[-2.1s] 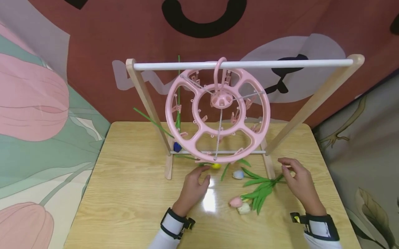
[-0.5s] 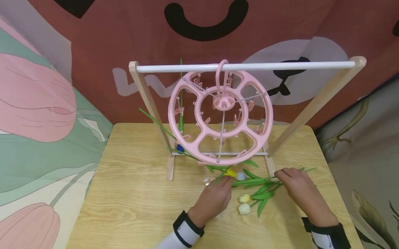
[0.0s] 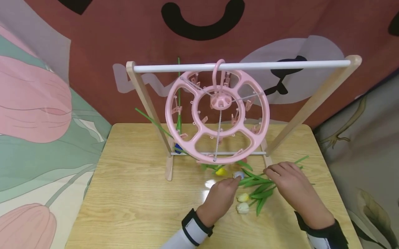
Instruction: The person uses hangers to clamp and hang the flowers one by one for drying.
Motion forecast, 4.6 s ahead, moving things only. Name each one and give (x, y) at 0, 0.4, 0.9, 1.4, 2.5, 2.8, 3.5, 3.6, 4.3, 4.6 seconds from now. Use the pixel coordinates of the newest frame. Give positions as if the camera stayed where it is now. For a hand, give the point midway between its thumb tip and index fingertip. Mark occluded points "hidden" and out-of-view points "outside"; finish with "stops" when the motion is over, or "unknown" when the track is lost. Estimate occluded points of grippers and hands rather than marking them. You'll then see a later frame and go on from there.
pink round clip hanger: (218, 115) (218, 115) (218, 115) (218, 115) (230, 115) (238, 117) (236, 115) stops
pink tulip: (259, 176) (251, 176) (250, 171) (237, 173) (228, 168) (228, 168) (223, 167) (223, 167) (219, 167) (219, 167)
left hand: (239, 182) (233, 178) (233, 178) (231, 179) (231, 181) (232, 180) (234, 173) (235, 171) stops
right hand: (271, 175) (269, 181) (282, 170) (261, 130) (273, 144) (275, 153) (257, 163) (254, 163) (242, 166) (241, 166)

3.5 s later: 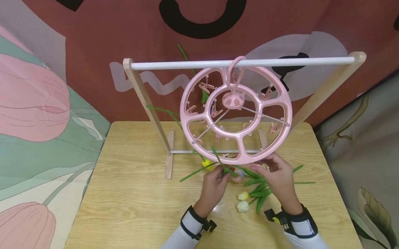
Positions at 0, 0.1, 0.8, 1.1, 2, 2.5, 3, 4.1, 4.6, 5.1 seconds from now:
pink tulip: (223, 166) (222, 166) (217, 166) (216, 166) (232, 166) stops
light blue tulip: (259, 179) (259, 179) (259, 179) (259, 179) (259, 179) (259, 179) (259, 179) (268, 177) (262, 177) (257, 169)
left hand: (234, 171) (235, 170) (238, 168) (237, 169) (219, 177) (210, 178) (217, 183) (250, 183) (245, 183) (239, 180)
right hand: (257, 162) (254, 162) (242, 165) (241, 165) (270, 162) (292, 162) (281, 181) (279, 178) (267, 178) (303, 160)

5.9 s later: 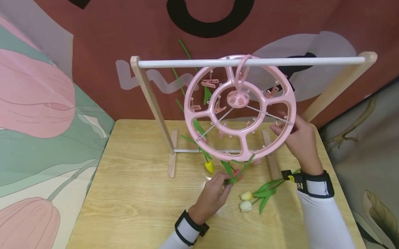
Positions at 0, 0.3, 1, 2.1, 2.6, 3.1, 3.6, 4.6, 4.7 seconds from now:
pink round clip hanger: (240, 109) (238, 110) (236, 114) (236, 115) (236, 116) (241, 116) stops
light blue tulip: (240, 173) (238, 177) (230, 176) (232, 169) (242, 169) (255, 169) stops
left hand: (234, 182) (235, 187) (238, 185) (240, 169) (236, 170) (228, 172) (210, 177) (218, 184) (219, 184)
right hand: (277, 122) (276, 126) (264, 156) (245, 168) (245, 167) (264, 165) (297, 160) (282, 181) (282, 181)

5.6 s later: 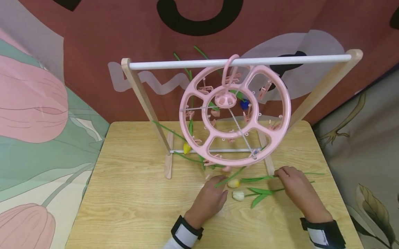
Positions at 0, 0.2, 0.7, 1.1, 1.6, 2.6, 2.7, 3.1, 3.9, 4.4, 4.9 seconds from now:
pink round clip hanger: (234, 115) (234, 115) (234, 115) (234, 115) (234, 115) (231, 116) (229, 116) (225, 116) stops
pale yellow tulip: (266, 178) (265, 179) (258, 178) (256, 173) (250, 176) (219, 175) (218, 177) (211, 172) (221, 169) stops
left hand: (229, 186) (235, 185) (238, 181) (235, 178) (233, 178) (229, 179) (229, 181) (229, 181) (236, 170) stops
right hand: (279, 176) (277, 177) (266, 174) (268, 184) (288, 140) (264, 134) (263, 138) (258, 149) (241, 162) (237, 164) (236, 165)

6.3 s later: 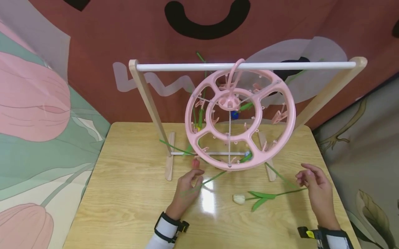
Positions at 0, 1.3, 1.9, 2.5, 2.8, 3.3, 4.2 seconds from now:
white tulip: (268, 196) (267, 196) (262, 184) (255, 177) (252, 182) (234, 185) (232, 189)
left hand: (204, 176) (231, 193) (246, 193) (238, 187) (237, 184) (233, 183) (236, 190)
right hand: (306, 167) (286, 191) (274, 182) (264, 201) (282, 175) (289, 116) (271, 111)

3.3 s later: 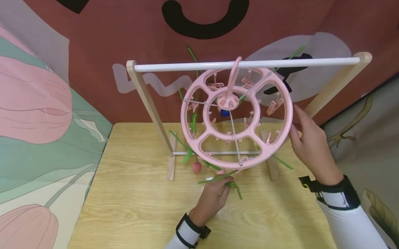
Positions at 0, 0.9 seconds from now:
right hand: (290, 114) (273, 110)

